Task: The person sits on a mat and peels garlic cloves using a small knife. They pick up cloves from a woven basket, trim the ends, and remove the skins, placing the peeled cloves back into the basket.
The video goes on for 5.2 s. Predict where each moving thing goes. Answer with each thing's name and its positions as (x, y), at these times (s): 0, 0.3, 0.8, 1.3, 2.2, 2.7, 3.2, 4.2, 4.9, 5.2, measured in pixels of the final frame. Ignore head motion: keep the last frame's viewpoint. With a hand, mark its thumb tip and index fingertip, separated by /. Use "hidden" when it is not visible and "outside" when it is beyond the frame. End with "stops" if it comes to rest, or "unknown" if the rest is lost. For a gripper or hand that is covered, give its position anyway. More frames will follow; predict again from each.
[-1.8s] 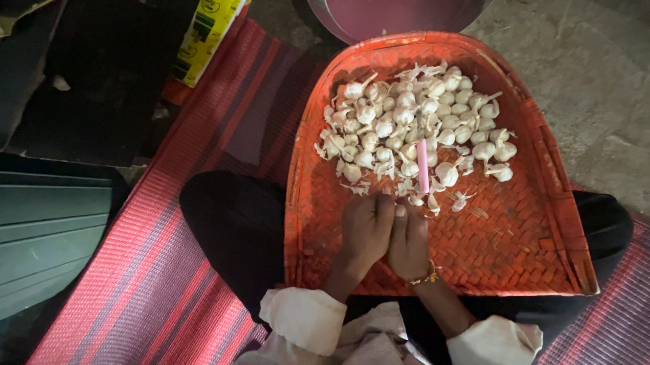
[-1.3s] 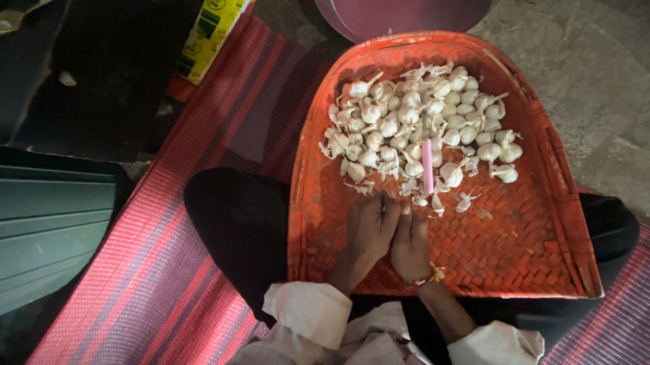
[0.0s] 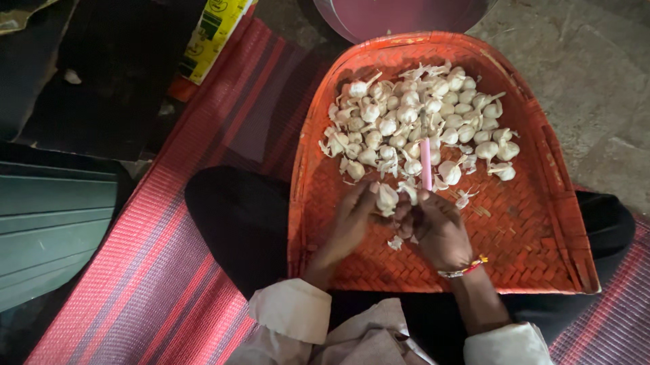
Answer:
garlic bulb broken into cloves: (387, 199) (383, 187) (394, 195) (409, 182) (395, 191) (385, 214) (383, 220) (397, 239) (390, 225) (388, 220)
left hand: (373, 186)/(390, 193) (374, 190)/(380, 175) (391, 199)/(393, 184) (366, 187)/(371, 183) (377, 191)/(389, 194) (377, 206)/(383, 221) (375, 200)/(381, 211) (401, 219)/(385, 229) (397, 199)/(391, 225) (391, 209)/(380, 228)
right hand: (426, 193)/(407, 199) (413, 205)/(413, 191) (401, 190)/(397, 204) (420, 176)/(409, 182) (397, 199)/(400, 190) (388, 205)/(393, 209) (392, 209)/(375, 224) (404, 226)/(396, 247) (403, 204)/(401, 222) (393, 209)/(397, 221)

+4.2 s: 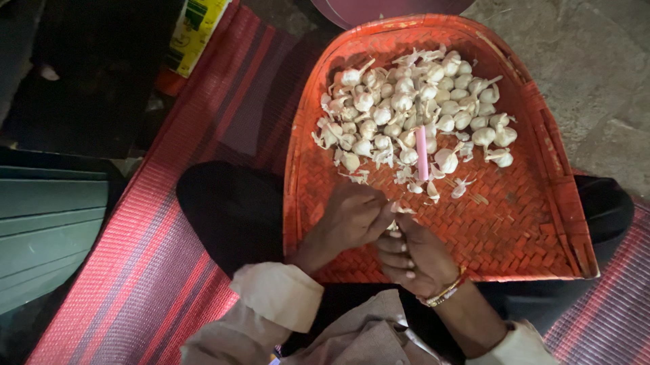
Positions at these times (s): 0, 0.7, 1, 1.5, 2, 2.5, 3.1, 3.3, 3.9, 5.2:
garlic bulb broken into cloves: (393, 224) (386, 211) (384, 206) (395, 183) (388, 179) (387, 178) (390, 188) (392, 191) (396, 186) (397, 196)
left hand: (395, 203)/(380, 214) (391, 184)/(387, 211) (387, 196)/(377, 215) (384, 175)/(397, 193) (392, 186)/(393, 182) (390, 194)/(384, 176) (389, 201)/(391, 169) (389, 205)/(393, 181) (388, 200)/(394, 179) (393, 203)/(403, 193)
right hand: (400, 212)/(392, 233) (398, 189)/(397, 208) (388, 194)/(393, 207) (410, 173)/(397, 192) (402, 182)/(399, 196) (404, 186)/(400, 177) (400, 192)/(398, 185) (407, 193)/(404, 187) (409, 192)/(408, 188) (406, 201)/(402, 191)

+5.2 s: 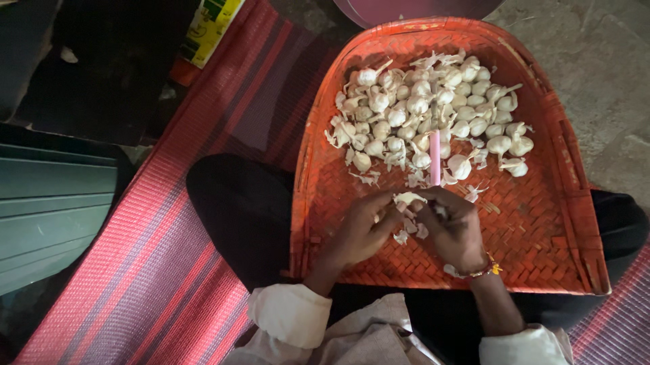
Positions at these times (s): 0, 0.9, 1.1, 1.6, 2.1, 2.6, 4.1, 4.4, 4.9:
garlic bulb broken into cloves: (408, 200) (404, 199) (403, 202) (400, 209) (397, 217) (422, 197) (412, 196) (412, 200) (409, 204)
left hand: (404, 207)/(415, 197) (391, 185)/(404, 212) (403, 197)/(397, 214) (387, 201)/(394, 226) (393, 204)/(395, 225) (387, 178)/(389, 176) (403, 205)/(412, 183) (410, 214)/(414, 189) (405, 210)/(401, 198)
right hand: (417, 204)/(413, 194) (422, 199)/(413, 206) (411, 197)/(398, 220) (395, 207)/(404, 224) (402, 214)/(399, 216) (418, 204)/(423, 189) (413, 203)/(411, 188) (417, 206)/(411, 191) (413, 206)/(413, 197)

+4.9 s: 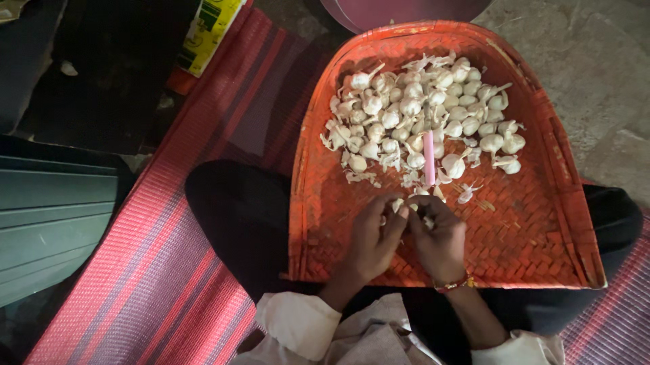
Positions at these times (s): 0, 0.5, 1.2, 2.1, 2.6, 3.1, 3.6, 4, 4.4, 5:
garlic bulb broken into cloves: (406, 206) (406, 208) (419, 216) (425, 213) (513, 192) (503, 183) (508, 179) (508, 179) (508, 179) hidden
left hand: (403, 212)/(398, 200) (391, 201)/(397, 205) (394, 213)/(401, 199) (368, 184)/(395, 180) (384, 206)/(396, 199) (386, 206)/(394, 196) (386, 202)/(392, 198) (387, 201)/(393, 193) stops
right hand: (410, 208)/(410, 199) (419, 207)/(414, 203) (403, 215)/(406, 203) (431, 207)/(422, 193) (502, 190)/(504, 174) (496, 200)/(504, 178) (417, 192)/(438, 166) (498, 203)/(502, 192) (527, 188)/(533, 176) (494, 171)/(517, 167)

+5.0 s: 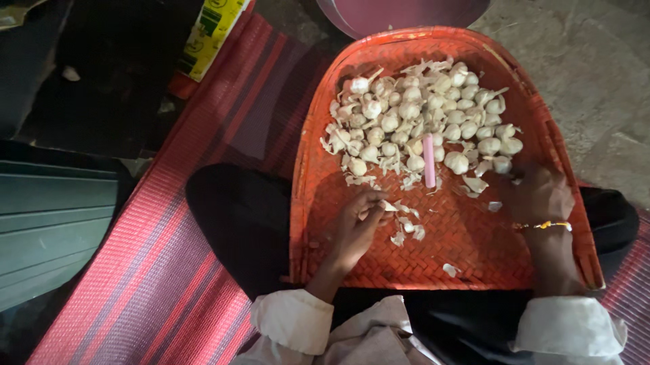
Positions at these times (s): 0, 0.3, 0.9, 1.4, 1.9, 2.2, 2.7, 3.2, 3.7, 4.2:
pointed garlic clove: (388, 206) (387, 206) (385, 206) (385, 205) (385, 206) (386, 207) (391, 194) (404, 173) (398, 176) (393, 169)
small pale garlic clove: hidden hidden (535, 190) hidden hidden hidden outside (458, 17) stops
left hand: (382, 205)/(387, 197) (380, 205)/(386, 197) (379, 204)/(385, 197) (378, 204)/(383, 197) (377, 205)/(383, 197) (378, 205)/(383, 198) (384, 195)/(389, 187) (402, 173)/(403, 163) (398, 178)/(390, 159) (393, 174)/(394, 159)
right hand: (489, 175)/(512, 171) (498, 177)/(517, 180) (523, 180)/(529, 184) (532, 185)/(531, 182) (513, 127)/(513, 133) (470, 67)/(470, 76) (485, 86)/(477, 83) (405, 179)/(402, 171) (405, 182)/(406, 182) (417, 162)/(429, 163)

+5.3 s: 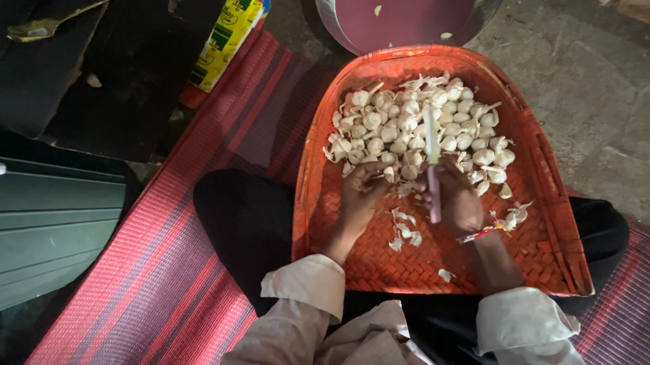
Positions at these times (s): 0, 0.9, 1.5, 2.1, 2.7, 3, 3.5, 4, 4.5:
small knife with pink handle: (433, 164) (410, 176) (405, 179) (410, 176) (414, 173) (414, 178) stops
pointed garlic clove: (389, 173) (401, 180) (397, 173) (397, 177) (396, 166) (400, 177) (403, 182) (402, 182) hidden
left hand: (389, 177)/(386, 167) (396, 186)/(398, 171) (397, 173)/(395, 159) (390, 178)/(394, 169) (387, 175)/(393, 161) (397, 181)/(404, 167) (399, 181)/(409, 174) stops
right hand: (437, 170)/(426, 172) (412, 172)/(410, 192) (407, 177)/(401, 187) (410, 176)/(404, 194) (412, 177)/(405, 183) (410, 178)/(400, 187) (411, 181)/(404, 193) (412, 178)/(410, 197) (409, 178)/(406, 190)

